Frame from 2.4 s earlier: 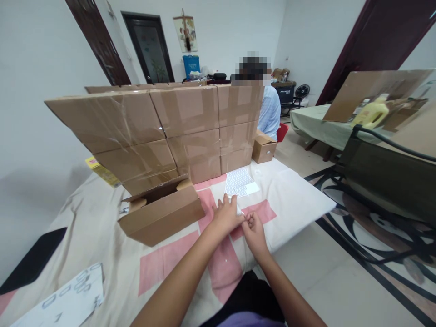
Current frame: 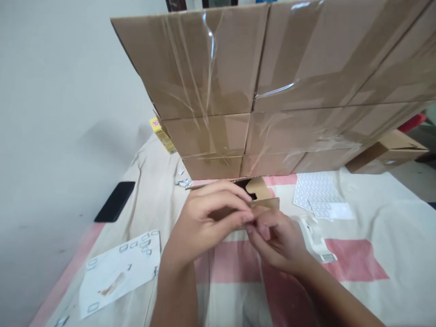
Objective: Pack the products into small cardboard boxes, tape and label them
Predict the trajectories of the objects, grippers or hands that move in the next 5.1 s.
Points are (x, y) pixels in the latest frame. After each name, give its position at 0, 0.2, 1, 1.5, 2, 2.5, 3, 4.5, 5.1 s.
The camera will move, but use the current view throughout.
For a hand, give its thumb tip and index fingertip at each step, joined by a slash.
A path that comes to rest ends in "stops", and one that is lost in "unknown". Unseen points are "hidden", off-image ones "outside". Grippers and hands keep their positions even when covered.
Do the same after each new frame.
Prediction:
small cardboard box: (253, 193) (253, 193) (225, 199) (230, 201) (228, 202) (228, 201) (227, 199) stops
strip of clear tape: (251, 218) (203, 188) (212, 183) (229, 180) (210, 176) (205, 191) stops
left hand: (252, 214)/(249, 212) (218, 196)/(216, 194) (219, 207)/(209, 206) (229, 191)/(226, 197) (206, 178)/(204, 185) (198, 193)/(190, 174) (202, 196)/(190, 168) (203, 202)/(197, 169) (207, 195)/(202, 185)
right hand: (251, 228)/(261, 236) (245, 218)/(255, 221) (240, 207)/(236, 175) (243, 198)/(232, 186) (242, 199)/(230, 193) stops

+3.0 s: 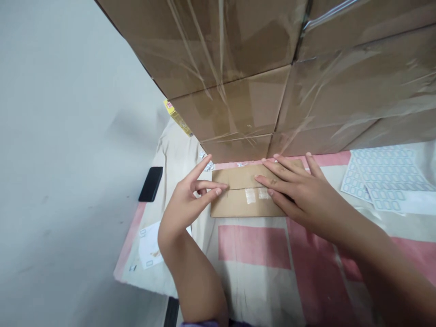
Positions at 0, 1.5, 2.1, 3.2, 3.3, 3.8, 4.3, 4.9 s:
small cardboard box: (253, 190) (251, 189) (250, 188) (250, 190) (251, 191) (249, 190) (256, 190) (278, 196)
left hand: (224, 187)/(209, 154) (226, 192)/(216, 154) (230, 184)/(224, 172) (231, 182)/(225, 174) (229, 177)/(224, 175) (226, 190)/(224, 172) (228, 186)/(229, 172) outside
right hand: (273, 188)/(256, 179) (272, 189)/(256, 178) (271, 188)/(256, 178) (271, 188)/(255, 179) (271, 188)/(256, 180) (271, 189)/(256, 180) (335, 184)/(340, 143) (400, 186)/(418, 157)

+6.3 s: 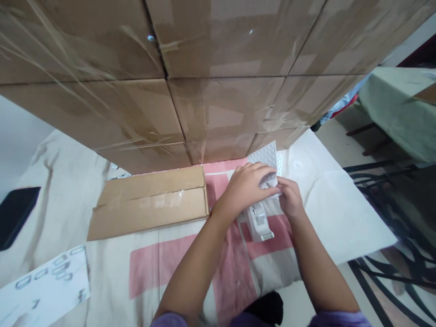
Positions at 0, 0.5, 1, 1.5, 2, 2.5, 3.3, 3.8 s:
partly used label sheet: (267, 163) (266, 169) (261, 169) (261, 167) (260, 168) (258, 175) (260, 177) (276, 173)
left hand: (280, 186)/(278, 174) (277, 188)/(283, 186) (276, 187)/(273, 189) (274, 187)/(270, 192) (274, 186)/(271, 190) (267, 177)/(272, 181) (256, 167)/(263, 164) (253, 165)/(260, 159)
right hand: (274, 185)/(275, 193) (279, 192)/(291, 200) (279, 192)/(285, 201) (274, 193)/(284, 202) (274, 193)/(279, 201) (275, 193)/(286, 201) (279, 184)/(285, 191) (296, 178)/(302, 182)

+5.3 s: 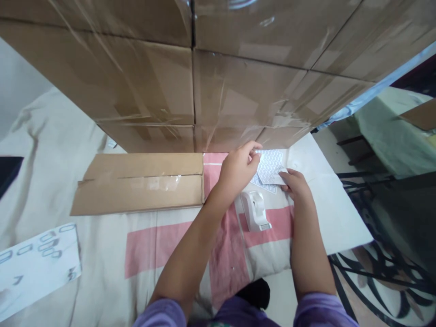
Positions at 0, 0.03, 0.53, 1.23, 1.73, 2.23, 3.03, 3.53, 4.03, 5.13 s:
small cardboard box: (142, 183) (142, 183) (142, 183) (154, 182) (149, 182) (138, 191) (142, 190) (141, 185) stops
small label sticker: (257, 151) (257, 152) (268, 174) (245, 179) (204, 178) (200, 184) (199, 186) (202, 185) (198, 184) (199, 183)
left hand: (257, 155)/(263, 151) (256, 156)/(263, 151) (267, 171)/(270, 164) (199, 157)/(194, 154) (181, 158)/(176, 161) (181, 162)/(175, 161) (180, 162)/(177, 160) stops
right hand: (279, 174)/(281, 174) (281, 174)/(283, 174) (266, 173)/(265, 175) (249, 178)/(242, 183) (208, 180)/(203, 180) (204, 186)/(197, 186) (199, 190)/(198, 188) (206, 188)/(201, 190) (203, 187)/(195, 187) (204, 189)/(198, 189)

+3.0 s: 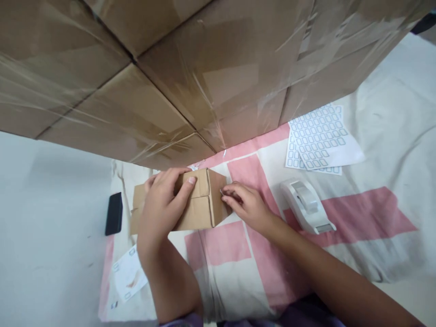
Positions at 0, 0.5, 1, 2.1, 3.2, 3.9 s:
left hand: (191, 177)/(192, 174) (191, 177)/(192, 174) (192, 176)/(192, 174) (192, 176)/(192, 174) (192, 178)/(200, 171) (188, 191)/(194, 182)

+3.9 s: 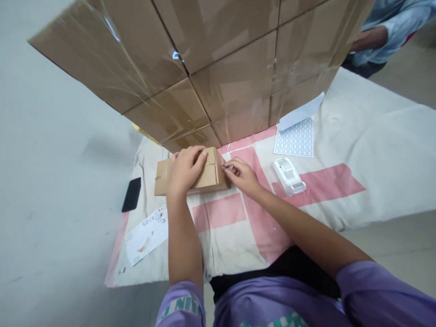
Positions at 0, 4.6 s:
left hand: (205, 152)/(208, 151) (204, 221)/(188, 211)
right hand: (226, 170)/(223, 169) (210, 214)/(194, 212)

